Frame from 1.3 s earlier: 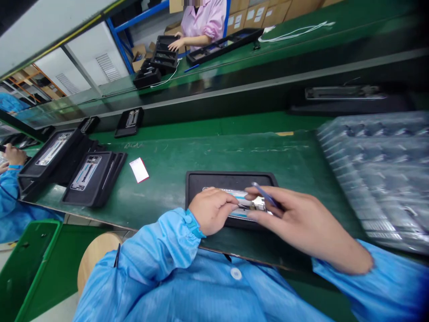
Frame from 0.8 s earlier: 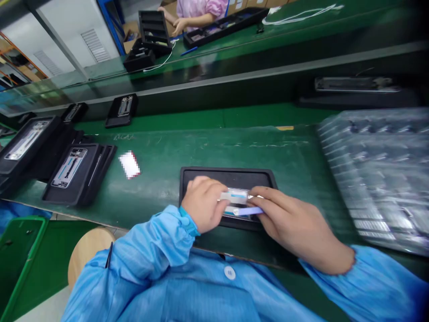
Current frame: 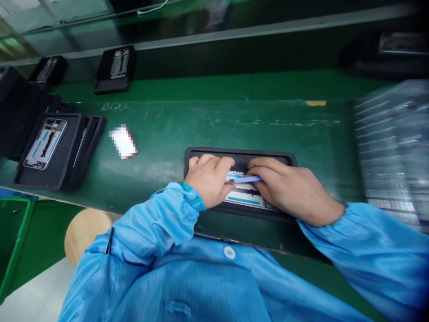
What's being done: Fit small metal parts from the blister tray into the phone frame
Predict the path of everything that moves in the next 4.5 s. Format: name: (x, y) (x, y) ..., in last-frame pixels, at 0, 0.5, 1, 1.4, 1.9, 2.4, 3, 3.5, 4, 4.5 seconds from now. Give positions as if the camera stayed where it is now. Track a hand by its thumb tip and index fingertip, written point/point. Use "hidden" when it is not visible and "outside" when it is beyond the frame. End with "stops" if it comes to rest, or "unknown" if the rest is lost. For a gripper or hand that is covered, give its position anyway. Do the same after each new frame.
purple plastic pry tool: (249, 180) (253, 168) (254, 182) (251, 187) (253, 186) (253, 185) (248, 179) (248, 181) (253, 170) (245, 168)
right hand: (256, 175)/(245, 171) (251, 170)/(245, 171) (259, 179)/(245, 174) (259, 185)/(245, 173) (257, 177)/(248, 173) (258, 178)/(248, 174) (255, 177)/(246, 173) (256, 181)/(243, 172) (253, 171)/(245, 168) (251, 169)/(243, 169)

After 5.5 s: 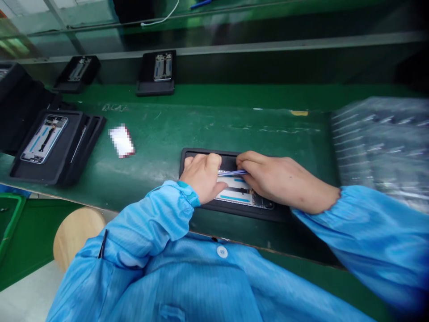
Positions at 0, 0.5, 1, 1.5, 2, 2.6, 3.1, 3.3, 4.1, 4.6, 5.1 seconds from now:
purple plastic pry tool: (235, 173) (235, 173) (240, 171) (243, 168) (242, 172) (235, 183) (235, 183) (233, 181) (295, 172) (281, 179) (285, 178)
right hand: (243, 171)/(237, 169) (241, 170)/(235, 169) (242, 170)/(237, 171) (241, 170)/(240, 171) (242, 173)/(240, 175) (246, 184)/(235, 175) (245, 185)/(234, 175) (245, 185)/(235, 180) (260, 168)/(252, 176) (251, 174)/(244, 175) (258, 173)/(252, 179)

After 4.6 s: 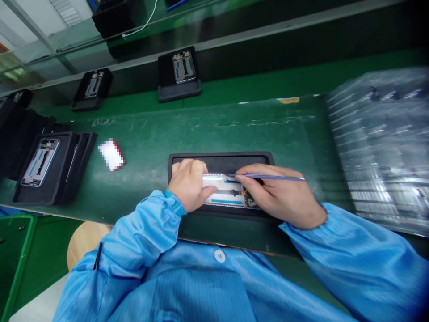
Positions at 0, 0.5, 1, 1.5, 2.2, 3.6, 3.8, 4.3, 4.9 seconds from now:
purple plastic pry tool: (268, 177) (272, 176) (270, 178) (272, 176) (273, 180) (271, 184) (264, 187) (269, 182) (262, 186)
right hand: (238, 174)/(232, 176) (244, 173)/(241, 179) (240, 175)/(235, 176) (243, 173)/(237, 175) (240, 176)/(236, 178) (241, 179)/(235, 181) (238, 181)/(234, 182) stops

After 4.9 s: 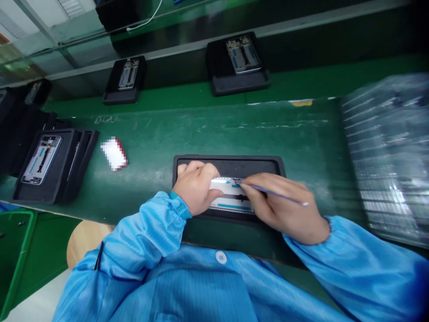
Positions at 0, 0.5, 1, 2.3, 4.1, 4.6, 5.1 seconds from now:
purple plastic pry tool: (272, 192) (291, 186) (292, 191) hidden outside outside outside
black tray with phone frame: (229, 190) (229, 189) (229, 190) hidden outside stops
black tray with phone frame: (237, 63) (237, 63) (237, 63) (237, 63) (188, 176) (262, 215) (269, 222)
left hand: (217, 191)/(216, 179) (218, 192)/(216, 181) (218, 192)/(218, 181) (182, 157)/(182, 151) (187, 177)/(189, 167) (227, 228)/(245, 208) (226, 199)/(225, 195)
right hand: (245, 185)/(239, 186) (255, 181)/(252, 184) (254, 184)/(249, 186) unknown

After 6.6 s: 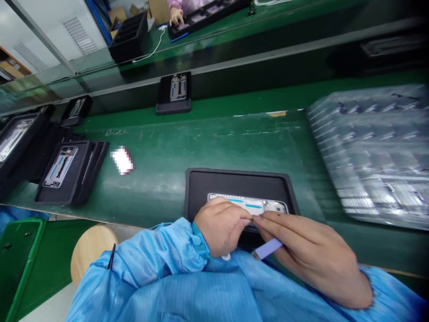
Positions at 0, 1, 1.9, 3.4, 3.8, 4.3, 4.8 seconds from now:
purple plastic pry tool: (268, 249) (252, 216) (254, 220) (297, 203) (294, 208) (298, 206) (291, 213)
small metal part: (253, 217) (244, 201) (245, 200) hidden hidden hidden hidden
left hand: (249, 220)/(249, 216) (229, 205)/(233, 198) (230, 205)/(232, 201) (226, 205)/(230, 201) (226, 204)/(230, 201) (226, 204)/(230, 201) (219, 205)/(229, 200)
right hand: (265, 229)/(247, 219) (260, 205)/(249, 202) (266, 213)/(251, 203) (263, 200)/(256, 200) (260, 200)/(257, 202) (264, 200)/(259, 201) (259, 204)/(255, 205)

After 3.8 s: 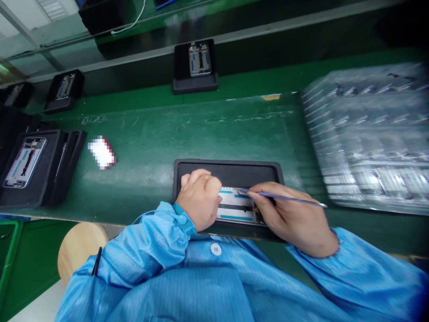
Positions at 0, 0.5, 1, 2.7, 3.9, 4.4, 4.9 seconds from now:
purple plastic pry tool: (283, 198) (286, 195) (280, 203) (219, 77) hidden (400, 80) hidden
black tray with phone frame: (229, 197) (230, 196) (230, 197) (332, 23) stops
black tray with phone frame: (195, 66) (195, 66) (195, 66) (211, 38) (239, 211) (244, 223) (244, 223)
small metal part: hidden hidden hidden hidden hidden (325, 112) (223, 187)
left hand: (215, 195)/(218, 192) (215, 195)/(218, 192) (208, 196)/(217, 191) (163, 160)/(163, 161) (190, 171)/(204, 164) (219, 163)/(214, 159) (232, 187)/(207, 179)
right hand: (249, 190)/(246, 192) (253, 190)/(248, 190) (247, 194)/(244, 195) (225, 61)/(228, 50) (416, 19)/outside (339, 97)/(328, 117) unknown

